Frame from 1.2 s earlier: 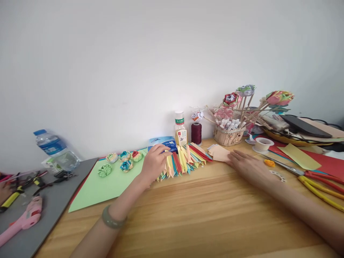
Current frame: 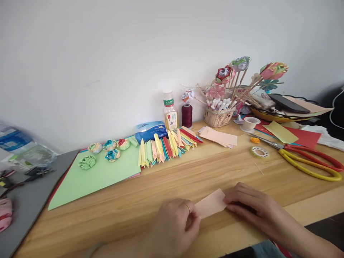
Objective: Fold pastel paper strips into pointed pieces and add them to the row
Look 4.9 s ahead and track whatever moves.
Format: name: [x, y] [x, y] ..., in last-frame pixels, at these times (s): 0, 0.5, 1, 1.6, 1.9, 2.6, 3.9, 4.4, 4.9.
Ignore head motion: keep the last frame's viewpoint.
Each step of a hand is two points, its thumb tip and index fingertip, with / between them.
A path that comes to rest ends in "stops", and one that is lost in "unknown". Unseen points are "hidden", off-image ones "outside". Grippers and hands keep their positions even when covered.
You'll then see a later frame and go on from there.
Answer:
peach paper strip: [209, 205] [208, 204] [208, 203] [207, 203] [205, 204] [209, 201] [206, 206] [203, 186] [196, 185]
left hand: [193, 218]/[196, 223] [187, 211]/[193, 209] [190, 212]/[198, 219] [187, 214]/[195, 222] [189, 228]/[197, 221] [191, 228]/[197, 216] [191, 228]/[201, 218] [172, 186]/[182, 181] [192, 189]/[200, 177]
right hand: [229, 204]/[225, 207] [222, 194]/[220, 190] [221, 192]/[221, 186] [220, 190]/[224, 192] [220, 191]/[224, 194] [227, 190]/[222, 187] [232, 216]/[219, 196] [216, 189]/[216, 194] [206, 193]/[199, 185]

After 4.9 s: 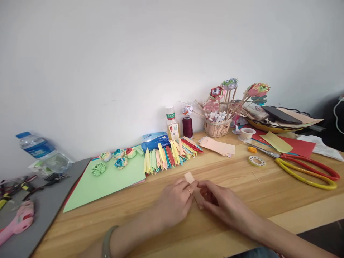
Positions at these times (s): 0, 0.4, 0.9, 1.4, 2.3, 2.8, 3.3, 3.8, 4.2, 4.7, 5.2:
peach paper strip: [195, 189] [197, 193] [195, 186] [192, 184] [194, 188] [194, 187] [194, 188] [193, 192] [202, 208] stops
left hand: [192, 194]/[199, 183] [191, 194]/[194, 184] [187, 189]/[193, 188] [184, 195]/[192, 195] [182, 210]/[190, 198] [181, 211]/[190, 199] [179, 208]/[190, 199] [183, 195]/[183, 196] [185, 192]/[185, 196] [183, 190]/[186, 192] [184, 192]/[188, 191]
right hand: [205, 199]/[199, 191] [202, 202]/[195, 201] [196, 197]/[196, 202] [198, 191]/[198, 198] [195, 190]/[198, 197] [195, 190]/[197, 195] [196, 189]/[197, 190] [196, 224]/[189, 219] [194, 186]/[198, 190] [197, 191]/[194, 193] [197, 192]/[194, 196]

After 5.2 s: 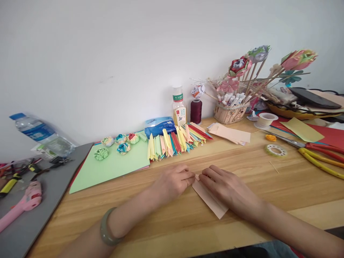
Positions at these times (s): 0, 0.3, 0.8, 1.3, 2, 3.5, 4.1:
peach paper strip: [210, 197] [210, 197] [211, 196] [209, 195] [202, 178] [202, 178] [205, 182]
left hand: [192, 181]/[196, 180] [192, 181]/[196, 179] [192, 180]/[194, 180] [192, 178]/[197, 177] [199, 195]/[197, 199] [196, 198]/[204, 196] [196, 191]/[200, 188]
right hand: [207, 181]/[203, 184] [208, 181]/[204, 185] [214, 184]/[207, 186] [226, 198]/[222, 205] [212, 183]/[212, 189] [211, 182]/[212, 186] [210, 192]/[209, 198]

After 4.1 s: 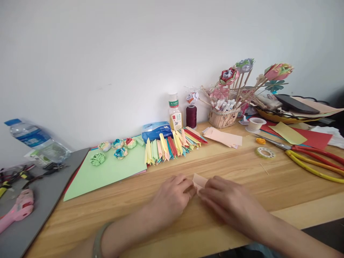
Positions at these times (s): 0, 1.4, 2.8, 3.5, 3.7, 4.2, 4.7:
peach paper strip: [200, 184] [212, 200] [202, 184] [202, 182] stops
left hand: [192, 194]/[195, 190] [194, 190]/[199, 186] [195, 188]/[192, 190] [193, 189]/[192, 190] [193, 188]/[192, 190] [192, 186]/[193, 190] [192, 185]/[191, 189]
right hand: [204, 193]/[204, 200] [207, 187]/[205, 189] [220, 185]/[216, 188] [219, 185]/[215, 188] [219, 186]/[216, 188] [215, 180]/[217, 187] [213, 179]/[217, 186]

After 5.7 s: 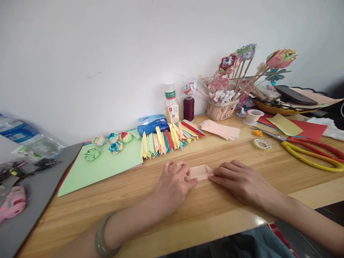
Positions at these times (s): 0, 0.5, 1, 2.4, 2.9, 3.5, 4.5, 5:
peach paper strip: [199, 173] [198, 174] [195, 188] [194, 173] [194, 170] [193, 171] [198, 173] [196, 175]
left hand: [194, 180]/[196, 183] [183, 177]/[187, 179] [192, 185]/[194, 173] [189, 178]/[189, 177] [185, 174]/[186, 175] [180, 171]/[182, 177] [190, 190]/[196, 179] [188, 193]/[192, 183]
right hand: [219, 180]/[209, 179] [223, 188]/[210, 189] [209, 181]/[195, 179] [207, 175]/[201, 177] [206, 170]/[204, 172] [207, 168]/[203, 170] stops

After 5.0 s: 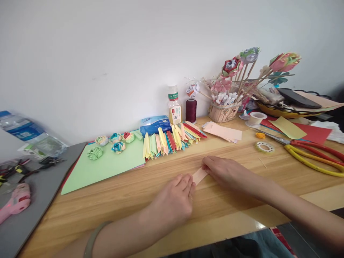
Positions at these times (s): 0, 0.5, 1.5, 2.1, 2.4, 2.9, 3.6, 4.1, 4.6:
left hand: [190, 194]/[194, 184] [189, 191]/[195, 181] [186, 191]/[193, 184] [193, 193]/[196, 184] [192, 198]/[195, 186] [194, 198]/[199, 187] [192, 199]/[198, 186] [197, 203]/[198, 185] [191, 210]/[195, 190]
right hand: [209, 168]/[207, 173] [205, 197]/[193, 181] [216, 183]/[203, 166] [208, 169]/[209, 171] [208, 169]/[210, 173] [206, 170]/[210, 174] [207, 170]/[208, 175] [212, 199]/[194, 182] [223, 190]/[205, 172]

